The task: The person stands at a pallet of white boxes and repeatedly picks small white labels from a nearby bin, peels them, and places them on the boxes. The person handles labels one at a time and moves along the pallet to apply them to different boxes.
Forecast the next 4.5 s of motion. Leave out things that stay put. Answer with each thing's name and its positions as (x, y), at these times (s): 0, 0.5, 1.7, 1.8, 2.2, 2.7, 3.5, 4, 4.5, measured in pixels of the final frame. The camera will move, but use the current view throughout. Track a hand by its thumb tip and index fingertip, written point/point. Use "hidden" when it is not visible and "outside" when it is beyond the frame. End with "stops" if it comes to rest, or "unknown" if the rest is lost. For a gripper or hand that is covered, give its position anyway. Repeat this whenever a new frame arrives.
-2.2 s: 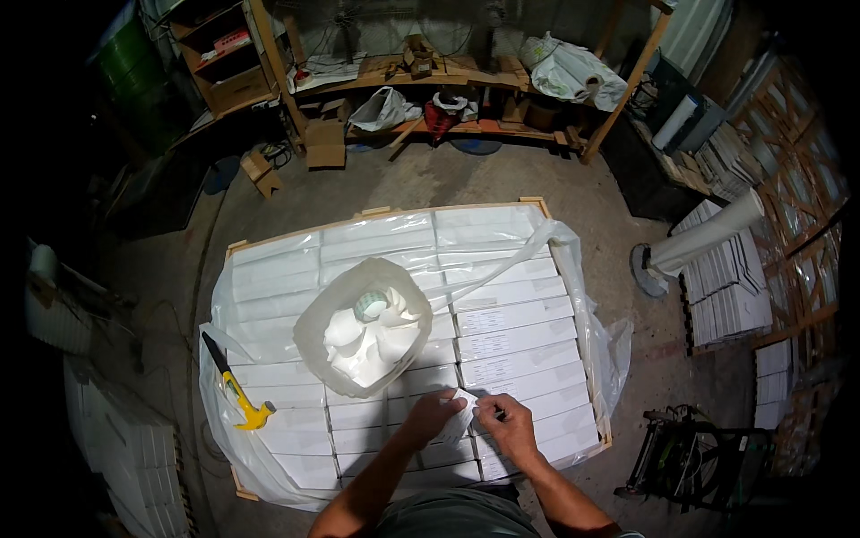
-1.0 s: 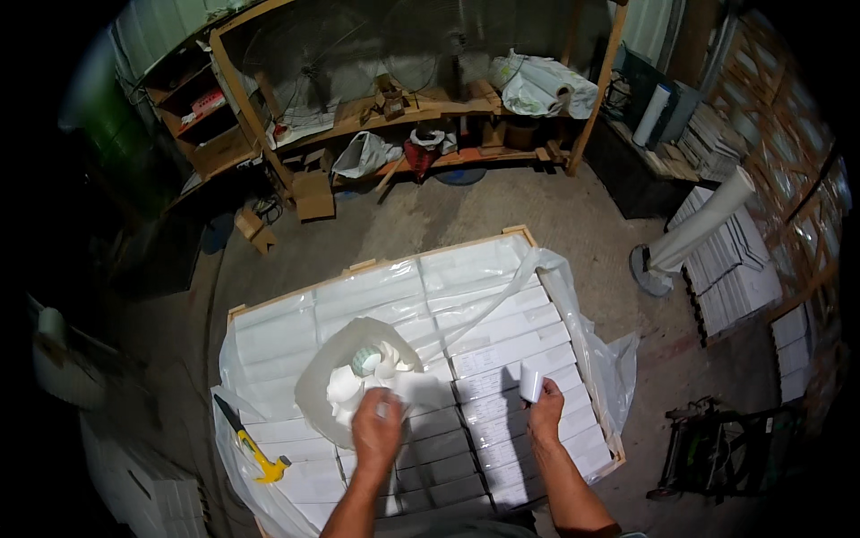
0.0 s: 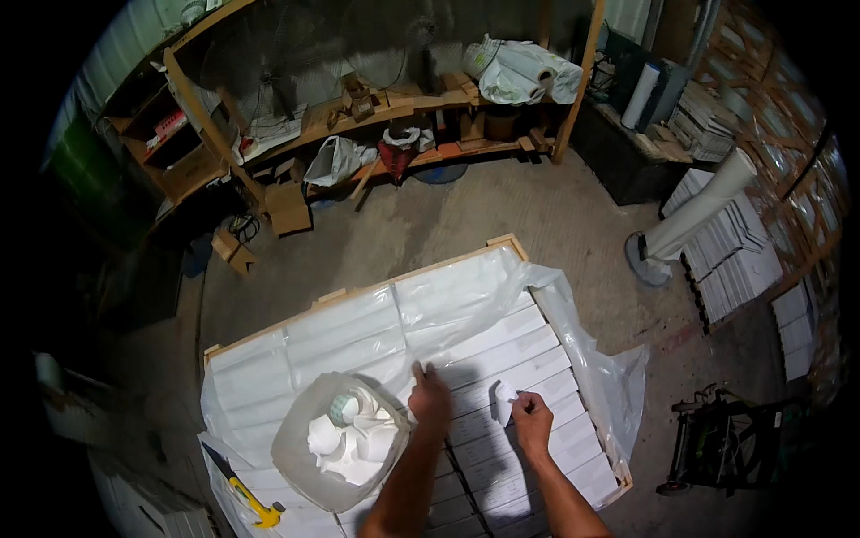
white printed label: (503, 402) (455, 371) (457, 377) (459, 376) (456, 375) (452, 377) (446, 398) stops
left hand: (437, 377)/(430, 368) (440, 370)/(426, 367) (445, 381)/(425, 370) (446, 381)/(425, 370) (444, 381)/(421, 366) (434, 380)/(422, 367) (446, 511)/(467, 513) outside outside
right hand: (518, 400)/(519, 398) (468, 384)/(479, 375) (477, 381)/(480, 381) (478, 380)/(482, 379) (481, 375)/(495, 377) (474, 380)/(471, 365) (462, 530)/(462, 516) outside outside

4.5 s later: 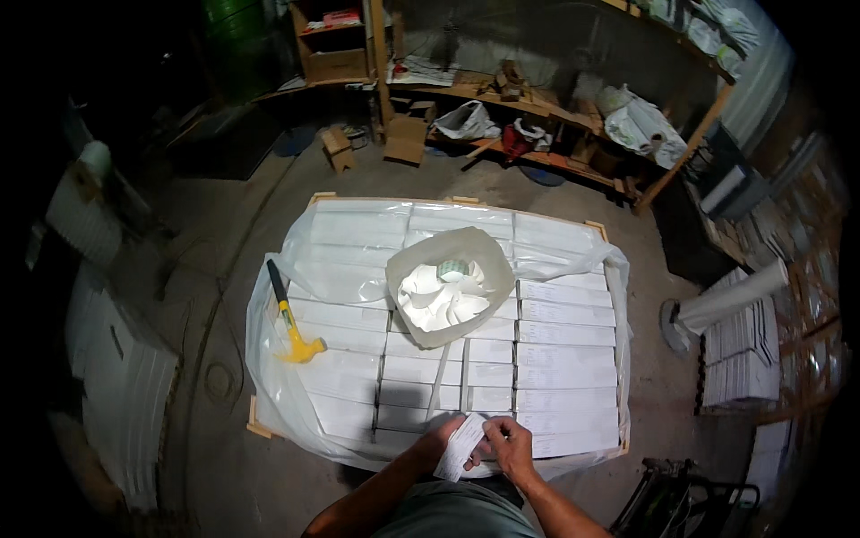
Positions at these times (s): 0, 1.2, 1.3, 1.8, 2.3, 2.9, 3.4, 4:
white printed label: (460, 447) (422, 471) (420, 471) (388, 452) (360, 446) (357, 453) stops
left hand: (465, 419)/(486, 430) (435, 464)/(434, 465) (432, 464)/(431, 466) (398, 449)/(403, 449) (373, 444)/(381, 447) (371, 449)/(376, 455) (370, 450)/(376, 453) (368, 452)/(367, 450)
right hand: (487, 426)/(488, 427) (453, 468)/(443, 464) (453, 467)/(442, 466) (417, 455)/(408, 450) (386, 455)/(383, 450) (388, 461)/(382, 457) (383, 460)/(377, 456) (375, 460)/(375, 459)

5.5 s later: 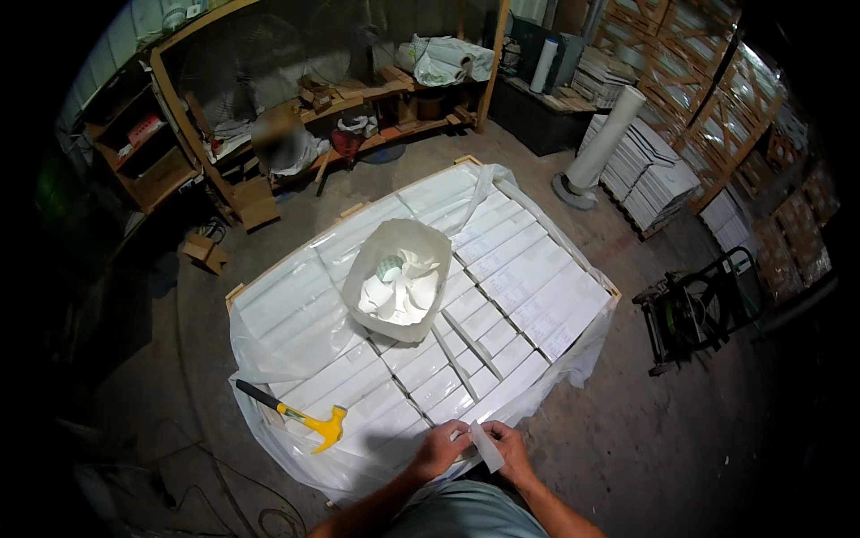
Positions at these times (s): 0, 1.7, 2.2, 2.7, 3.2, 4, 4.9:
white printed label: (486, 448) (480, 426) (469, 426) (470, 423) (468, 424) (474, 413) (474, 413)
left hand: (471, 436)/(469, 431) (473, 460)/(469, 459) (460, 436)/(454, 443) (456, 434)/(450, 437) (457, 437)/(447, 438) (443, 411)/(465, 437) (449, 418)/(473, 438)
right hand: (479, 433)/(475, 433) (494, 419)/(496, 420) (488, 421)/(493, 424) (490, 419)/(495, 420) (489, 419)/(500, 416) (452, 440)/(454, 438) (467, 437)/(464, 433)

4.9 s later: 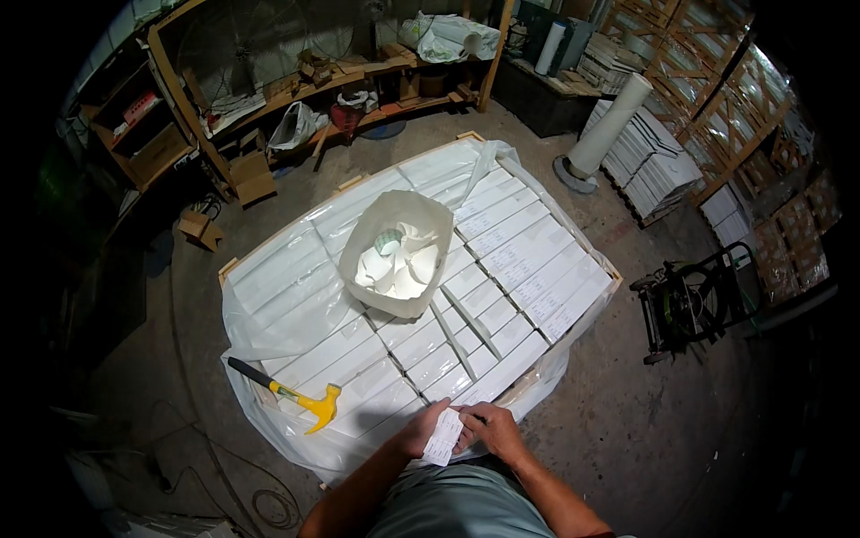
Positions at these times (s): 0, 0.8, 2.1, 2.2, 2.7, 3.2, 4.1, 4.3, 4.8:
white printed label: (442, 437) (445, 436) (451, 426) (449, 426) (447, 428) (450, 431) (451, 433) (456, 431) (476, 414)
left hand: (447, 398)/(471, 420) (446, 399)/(467, 420) (458, 414)/(466, 416) (457, 412)/(466, 414) (455, 416)/(462, 417) (459, 425)/(448, 416) (457, 423)/(453, 425) (452, 418)/(454, 420) (453, 406)/(449, 401)
right hand: (465, 418)/(463, 414) (464, 420)/(465, 413) (474, 410)/(470, 411) (478, 409)/(470, 411) (469, 416)/(464, 418) (463, 426)/(468, 425) (467, 421)/(467, 421) (471, 417)/(470, 418) (478, 403)/(477, 400)

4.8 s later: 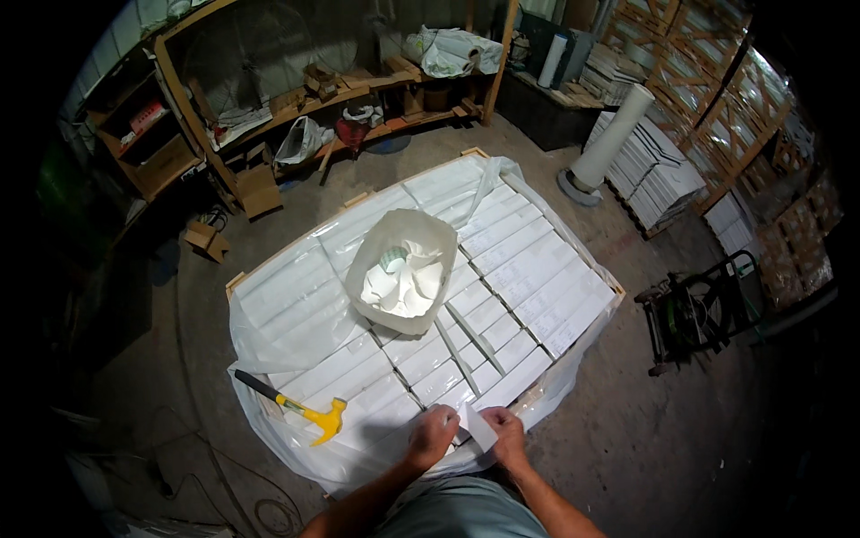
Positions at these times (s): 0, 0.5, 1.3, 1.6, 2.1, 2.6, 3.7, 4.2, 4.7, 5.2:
white printed label: (478, 428) (490, 404) (460, 399) (457, 400) (456, 401) (454, 400) stops
white printed label: hidden hidden hidden hidden hidden hidden (439, 439) (444, 444) (446, 443) (458, 432)
white label backing paper: (454, 424) (388, 276) hidden hidden hidden hidden hidden hidden hidden hidden
left hand: (457, 420)/(452, 415) (385, 279)/(377, 276) (446, 408)/(439, 409) (440, 406)/(434, 408) (440, 412)/(429, 411) (458, 427)/(459, 413) (439, 395)/(469, 413) (444, 412)/(468, 429) (446, 414)/(468, 431) (442, 418)/(458, 427)
right hand: (481, 417)/(480, 415) (503, 398)/(504, 399) (480, 401)/(485, 400) (475, 398)/(480, 398) (474, 397)/(480, 398) (474, 398)/(487, 396) (451, 430)/(448, 415) (460, 429)/(462, 430) (465, 425)/(464, 424) (476, 415)/(474, 418)

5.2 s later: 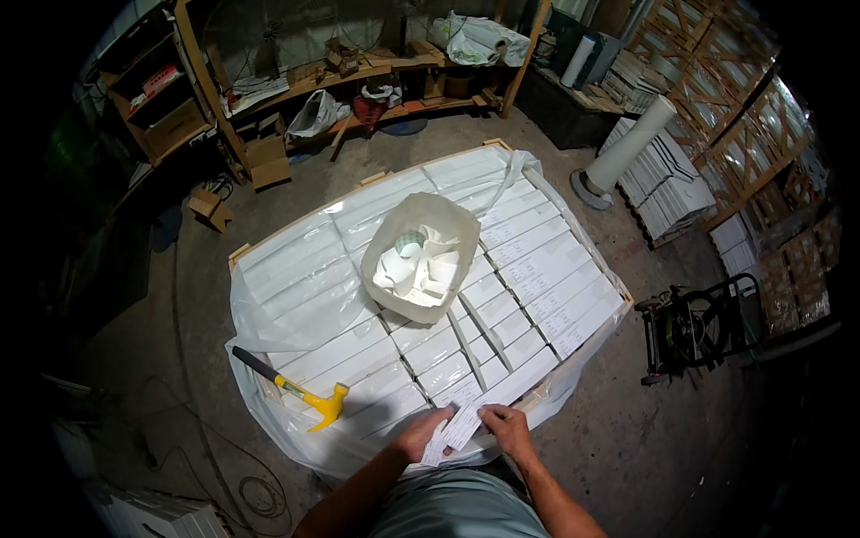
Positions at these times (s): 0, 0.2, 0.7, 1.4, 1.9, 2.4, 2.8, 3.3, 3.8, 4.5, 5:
white printed label: (462, 426) (452, 435) (449, 432) (449, 431) (447, 432) (450, 433) (452, 433) (450, 431) (460, 422) (493, 387) (455, 387)
white label backing paper: hidden hidden hidden hidden hidden hidden hidden hidden (447, 422) (421, 279) (412, 289)
left hand: (446, 412)/(462, 422) (457, 419)/(462, 421) (458, 419)/(465, 421) (459, 419)/(461, 419) (457, 419)/(454, 416) (459, 422)/(448, 414) (459, 423)/(451, 419) (459, 421)/(454, 418) (459, 416)/(460, 414) (402, 271)/(397, 266) (444, 376)/(432, 379)
right hand: (482, 411)/(479, 413) (472, 419)/(468, 422) (475, 419)/(468, 421) (471, 418)/(467, 420) (472, 417)/(466, 420) (465, 423)/(466, 424) (466, 419)/(471, 416) (465, 419)/(469, 418) (467, 414)/(464, 415) (505, 379)/(502, 384) (466, 382)/(474, 383)

